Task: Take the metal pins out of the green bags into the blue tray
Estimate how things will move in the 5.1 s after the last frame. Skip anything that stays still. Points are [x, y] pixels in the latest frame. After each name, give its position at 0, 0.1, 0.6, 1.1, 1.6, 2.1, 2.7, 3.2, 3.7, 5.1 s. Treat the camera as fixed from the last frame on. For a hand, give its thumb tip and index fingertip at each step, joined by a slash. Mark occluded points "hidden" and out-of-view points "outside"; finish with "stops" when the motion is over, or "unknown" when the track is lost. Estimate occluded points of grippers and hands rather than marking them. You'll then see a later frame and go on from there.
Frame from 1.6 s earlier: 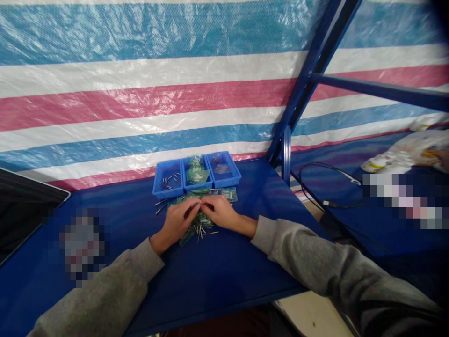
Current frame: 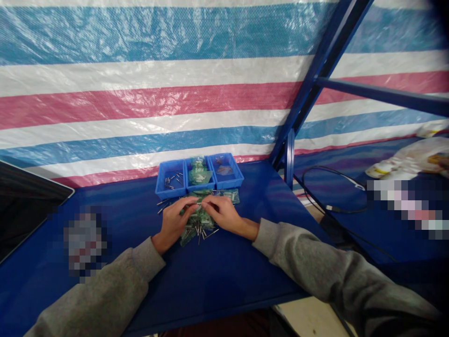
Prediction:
small metal pin: [199, 203] [199, 204] [197, 205] [190, 192] hidden hidden hidden hidden hidden hidden
left hand: [196, 207]/[197, 202] [195, 206]/[196, 203] [195, 206]/[193, 210] [184, 196]/[185, 194] [182, 193]/[186, 191] [183, 193]/[184, 191] [184, 198]/[189, 195] [179, 198]/[184, 200] [179, 198]/[185, 202] [187, 201]/[191, 203]
right hand: [204, 205]/[203, 210] [204, 204]/[204, 210] [203, 206]/[203, 209] [206, 202]/[202, 203] [205, 203]/[202, 204] [205, 203]/[201, 205] [199, 233]/[199, 223] [203, 245]/[201, 244] [195, 239]/[195, 238] [206, 209]/[203, 212]

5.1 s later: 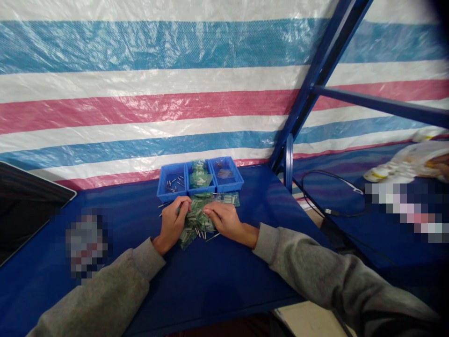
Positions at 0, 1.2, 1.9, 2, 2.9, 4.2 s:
left hand: [189, 204]/[192, 206] [200, 211]/[200, 207] [195, 208]/[192, 219] [196, 208]/[192, 219] [199, 210]/[199, 208] [202, 212]/[202, 210]
right hand: [207, 212]/[203, 215] [207, 205]/[203, 205] [205, 209]/[203, 211] stops

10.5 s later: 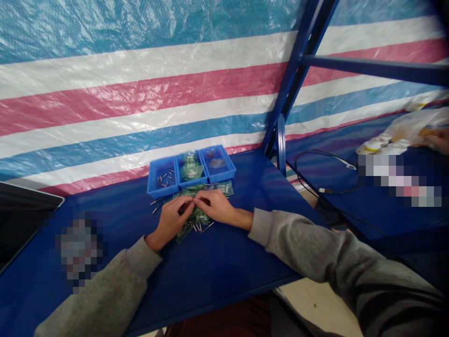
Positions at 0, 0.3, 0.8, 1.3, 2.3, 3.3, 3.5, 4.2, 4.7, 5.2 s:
left hand: [194, 206]/[195, 204] [194, 206]/[195, 204] [194, 206]/[194, 204] [194, 206]/[195, 204] [195, 206]/[195, 204] [188, 203]/[188, 201] [184, 203]/[187, 200] [183, 202]/[186, 199] [180, 202]/[185, 199] [184, 205]/[187, 201]

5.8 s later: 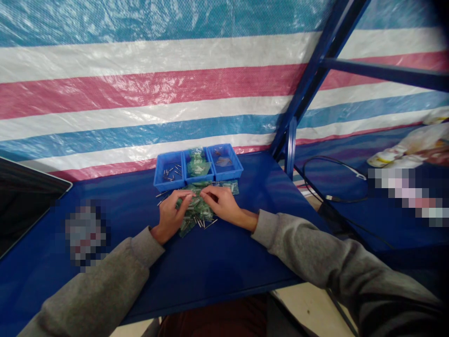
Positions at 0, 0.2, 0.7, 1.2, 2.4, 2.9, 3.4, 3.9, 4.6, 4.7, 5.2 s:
small metal pin: [196, 194] [194, 193] [197, 196] [198, 196] [200, 196] [199, 196] [192, 244] [192, 244] hidden hidden hidden
left hand: [190, 198]/[192, 196] [190, 198]/[191, 196] [193, 201]/[193, 197] [195, 202]/[198, 200] [198, 202]/[200, 199] [197, 201]/[198, 199] [188, 194]/[189, 194] [184, 192]/[185, 192] [181, 191]/[185, 189] [187, 193]/[191, 191] [195, 198]/[196, 195]
right hand: [203, 195]/[201, 198] [203, 195]/[201, 199] [202, 198]/[200, 202] [200, 200]/[199, 203] [202, 200]/[201, 204] [201, 200]/[201, 204] [196, 230]/[200, 221] [192, 241]/[189, 239] [200, 215]/[198, 213] [205, 204]/[202, 204] [208, 193]/[205, 195]

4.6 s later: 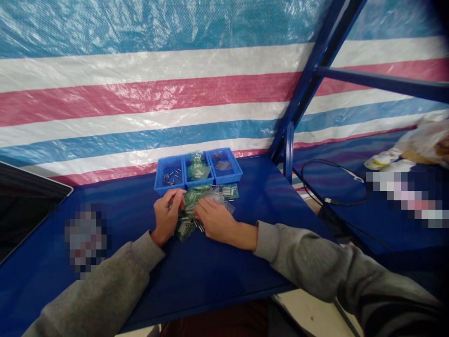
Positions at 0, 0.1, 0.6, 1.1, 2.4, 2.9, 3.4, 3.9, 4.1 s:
left hand: [182, 195]/[186, 193] [188, 197]/[191, 195] [195, 202]/[196, 199] [190, 200]/[190, 200] [187, 198]/[186, 199] [185, 200]/[184, 203] [185, 201]/[184, 204] [188, 203]/[185, 205] [187, 204]/[185, 206]
right hand: [200, 218]/[198, 217] [206, 208]/[202, 208] [208, 197]/[206, 199] [201, 205]/[200, 205] [205, 198]/[201, 200] [205, 199]/[201, 199] [200, 204]/[200, 207] stops

